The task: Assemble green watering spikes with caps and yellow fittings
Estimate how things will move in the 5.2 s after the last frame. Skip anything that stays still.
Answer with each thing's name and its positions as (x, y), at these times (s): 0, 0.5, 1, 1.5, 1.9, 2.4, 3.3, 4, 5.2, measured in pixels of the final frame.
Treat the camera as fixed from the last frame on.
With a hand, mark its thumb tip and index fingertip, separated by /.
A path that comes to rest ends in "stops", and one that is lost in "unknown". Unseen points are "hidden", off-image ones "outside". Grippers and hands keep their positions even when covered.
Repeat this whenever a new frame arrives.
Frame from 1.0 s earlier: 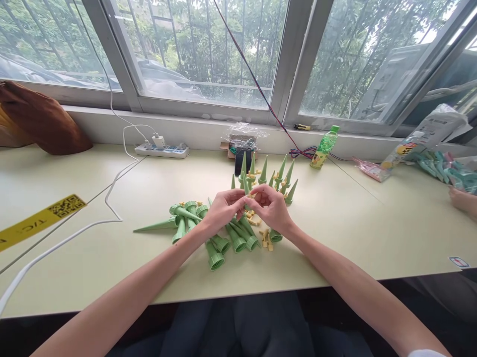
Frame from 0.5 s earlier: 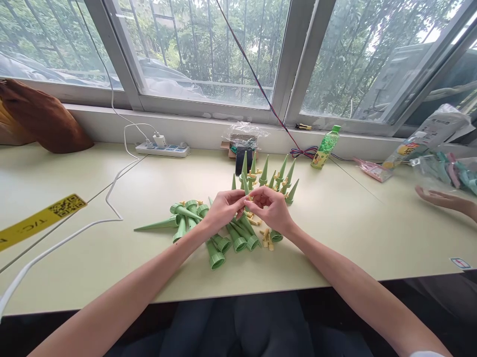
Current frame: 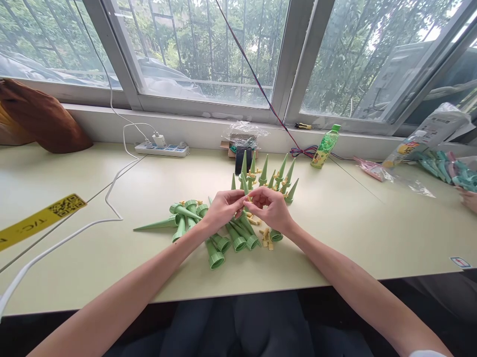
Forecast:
left hand: (254, 199)/(248, 206) (252, 196)/(252, 203) (249, 192)/(246, 207) (251, 193)/(250, 196) (247, 192)/(243, 193) (246, 194)/(243, 195) (249, 195)/(245, 193) (235, 183)/(242, 193) (251, 208)/(255, 204)
right hand: (246, 204)/(250, 201) (244, 207)/(248, 194) (243, 207)/(248, 192) (245, 201)/(250, 191) (256, 188)/(256, 193) (252, 200)/(251, 199) (251, 201)/(251, 205) (253, 193)/(253, 196) (255, 192)/(254, 194)

